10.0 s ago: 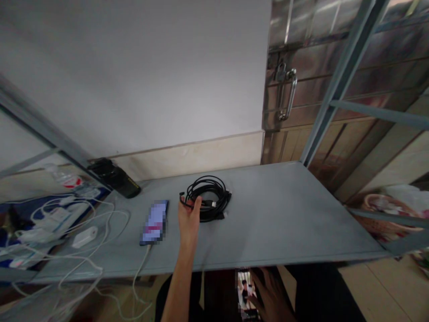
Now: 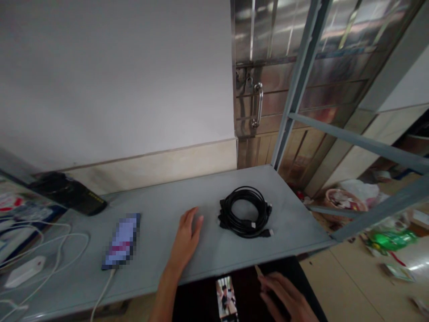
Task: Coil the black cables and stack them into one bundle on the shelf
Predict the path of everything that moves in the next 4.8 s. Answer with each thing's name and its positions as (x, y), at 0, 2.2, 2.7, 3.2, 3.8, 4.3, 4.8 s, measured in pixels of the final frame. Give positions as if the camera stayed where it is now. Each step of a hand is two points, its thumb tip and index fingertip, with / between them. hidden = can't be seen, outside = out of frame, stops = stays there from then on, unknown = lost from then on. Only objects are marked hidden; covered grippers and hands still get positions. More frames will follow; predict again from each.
black cable: (245, 213) (328, 184) (281, 230) (244, 266) (180, 260) (191, 243) (190, 231)
left hand: (202, 219)/(201, 209) outside/(293, 306) unknown

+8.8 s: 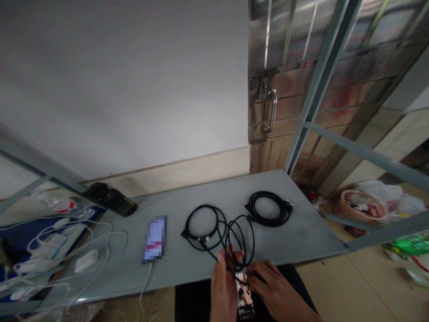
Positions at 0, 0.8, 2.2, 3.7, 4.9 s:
black cable: (236, 241) (203, 226) (204, 216) stops
black cable: (268, 207) (268, 207) (268, 207) (299, 184) hidden
left hand: (222, 254)/(234, 251) (192, 229)/(189, 229) (194, 252)/(197, 237) (206, 259)/(204, 249) unknown
right hand: (253, 283)/(246, 286) (276, 270)/(269, 260) (269, 232)/(268, 228) (310, 191)/(303, 197) unknown

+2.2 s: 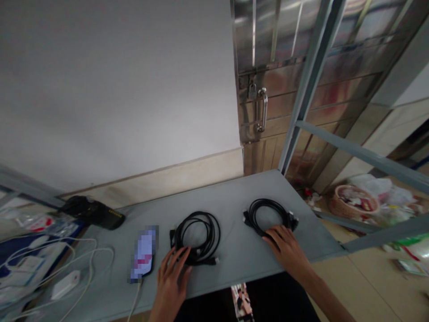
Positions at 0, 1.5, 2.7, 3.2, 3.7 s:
black cable: (269, 217) (294, 194) hidden (247, 267) (232, 239)
left hand: (187, 266)/(190, 250) (199, 275)/(197, 263) unknown
right hand: (266, 239)/(265, 234) (306, 201)/(299, 206) unknown

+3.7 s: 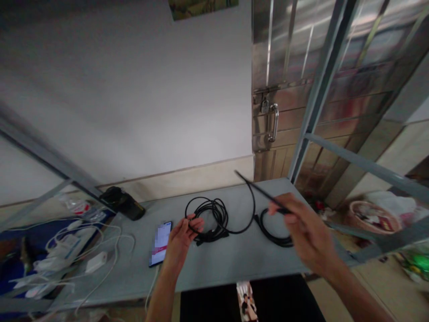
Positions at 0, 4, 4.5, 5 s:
black cable: (245, 227) (209, 220) stops
black cable: (271, 233) (274, 224) (253, 229) (248, 205)
left hand: (189, 219)/(193, 217) (235, 238)/(242, 246) (214, 236)/(220, 238) (211, 218)/(213, 218)

